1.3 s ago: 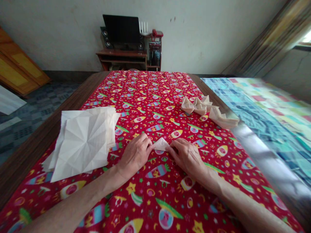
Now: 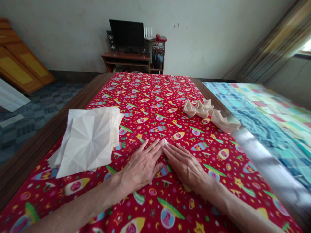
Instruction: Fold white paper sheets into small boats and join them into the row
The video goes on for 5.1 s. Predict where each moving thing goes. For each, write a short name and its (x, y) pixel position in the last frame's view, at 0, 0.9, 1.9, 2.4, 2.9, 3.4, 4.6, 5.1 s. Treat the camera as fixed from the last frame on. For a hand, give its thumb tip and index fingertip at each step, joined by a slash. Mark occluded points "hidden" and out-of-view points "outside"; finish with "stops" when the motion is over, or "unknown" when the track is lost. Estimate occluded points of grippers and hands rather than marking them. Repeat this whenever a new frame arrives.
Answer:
left hand: (164, 164)/(167, 146) (155, 149)/(159, 142) (156, 145)/(161, 129) (156, 144)/(163, 132) (157, 147)/(162, 143) (158, 148)/(160, 145) (157, 147)/(164, 142) (155, 150)/(164, 146)
right hand: (172, 163)/(162, 150) (167, 151)/(166, 149) (162, 144)/(161, 145) (166, 144)/(164, 145) (167, 147)/(164, 146) (169, 147)/(166, 144) (172, 150)/(166, 144) (171, 151)/(168, 148)

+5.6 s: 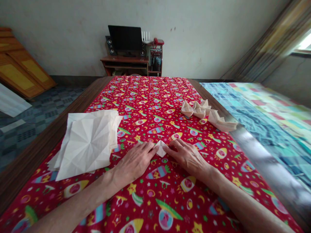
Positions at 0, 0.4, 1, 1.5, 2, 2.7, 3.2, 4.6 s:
folded white paper boat: (161, 148) (162, 149) (161, 148) (161, 148) (161, 148) (162, 142) (156, 140) (159, 147)
left hand: (149, 155)/(159, 148) (151, 158)/(161, 145) (154, 158)/(162, 151) (157, 148)/(157, 150) (158, 146)/(153, 149) (154, 145)/(154, 146) (151, 140)/(153, 141) (157, 143)/(151, 145)
right hand: (170, 153)/(163, 147) (169, 154)/(160, 149) (171, 154)/(163, 148) (168, 148)/(166, 150) (163, 147)/(169, 150) (167, 146)/(169, 149) (164, 148)/(164, 146) (164, 145)/(167, 150)

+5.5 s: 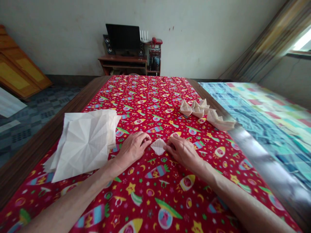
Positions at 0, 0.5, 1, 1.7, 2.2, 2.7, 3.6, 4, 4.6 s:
folded white paper boat: (159, 146) (161, 147) (163, 145) (164, 137) (163, 138) (166, 140) (162, 140) (161, 140) (163, 138)
left hand: (151, 141)/(150, 142) (160, 140)/(159, 143) (162, 138)/(164, 140) (155, 132)/(154, 135) (150, 133)/(150, 138) (156, 144)/(168, 140) (158, 154)/(163, 141) (151, 153)/(157, 143) (156, 135)/(154, 139)
right hand: (166, 146)/(170, 149) (166, 146)/(167, 144) (168, 141)/(166, 144) (174, 135)/(173, 139) (178, 135)/(179, 139) (176, 137)/(177, 141) (170, 156)/(164, 142) (174, 154)/(168, 143) (169, 142)/(169, 137)

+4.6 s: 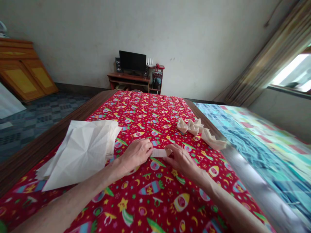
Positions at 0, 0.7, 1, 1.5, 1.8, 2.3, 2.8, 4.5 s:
folded white paper boat: (159, 153) (156, 140) (155, 145) (158, 154) (158, 155) (161, 153) (163, 152) (183, 123)
left hand: (152, 148)/(151, 152) (157, 141)/(158, 143) (156, 146)/(156, 148) (155, 151)/(160, 147) (155, 152)/(160, 151) (157, 141)/(157, 152) (160, 145)/(161, 152) (157, 148)/(158, 150)
right hand: (165, 157)/(165, 151) (163, 153)/(157, 150) (160, 155)/(159, 148) (163, 153)/(163, 156) (163, 154)/(164, 156) (163, 151)/(165, 155) (164, 146)/(165, 149) (188, 120)/(187, 122)

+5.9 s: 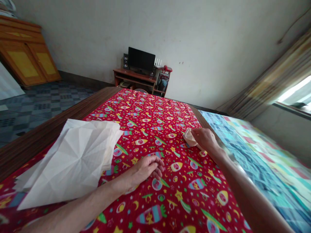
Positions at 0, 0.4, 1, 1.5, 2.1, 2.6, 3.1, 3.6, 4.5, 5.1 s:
small creased white paper sheet: hidden hidden hidden hidden hidden (133, 146) (138, 152) (138, 156) (141, 156) (161, 164)
large creased white paper sheets: (81, 158) (81, 158) (81, 157) (81, 159) (88, 158) (93, 152) (91, 156) (89, 161) (88, 157) (97, 153)
left hand: (162, 166)/(163, 167) (157, 164)/(163, 166) (80, 189)/(90, 165) (76, 185)/(89, 173) (94, 168)/(104, 161) (126, 160)/(132, 157) (132, 166)/(138, 166) (134, 175)/(141, 173) (118, 170)/(120, 175) (63, 174)/(75, 174)

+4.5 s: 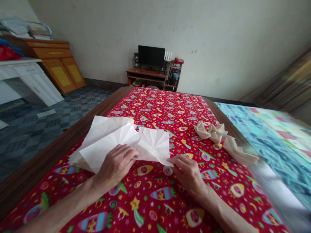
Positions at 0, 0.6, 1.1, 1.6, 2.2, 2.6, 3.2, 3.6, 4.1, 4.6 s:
small creased white paper sheet: (153, 145) (171, 154) (172, 160) (174, 162) (175, 156) (172, 154) stops
large creased white paper sheets: (112, 145) (118, 143) (117, 143) stops
left hand: (134, 155)/(136, 159) (96, 155)/(104, 156) (107, 167)/(125, 163) (160, 168)/(170, 164) (159, 158)/(158, 162) (158, 155)/(159, 138) (159, 152)/(162, 146) (173, 165)/(178, 156) (174, 171)/(180, 161) (174, 173)/(179, 162)
right hand: (174, 163)/(167, 163) (195, 172)/(186, 170) (199, 181)/(190, 178) (199, 180)/(190, 175) (187, 164)/(194, 174) (186, 159)/(191, 168) (186, 157)/(189, 166) (185, 156)/(189, 166) (185, 156)/(189, 165) (188, 158)/(188, 153)

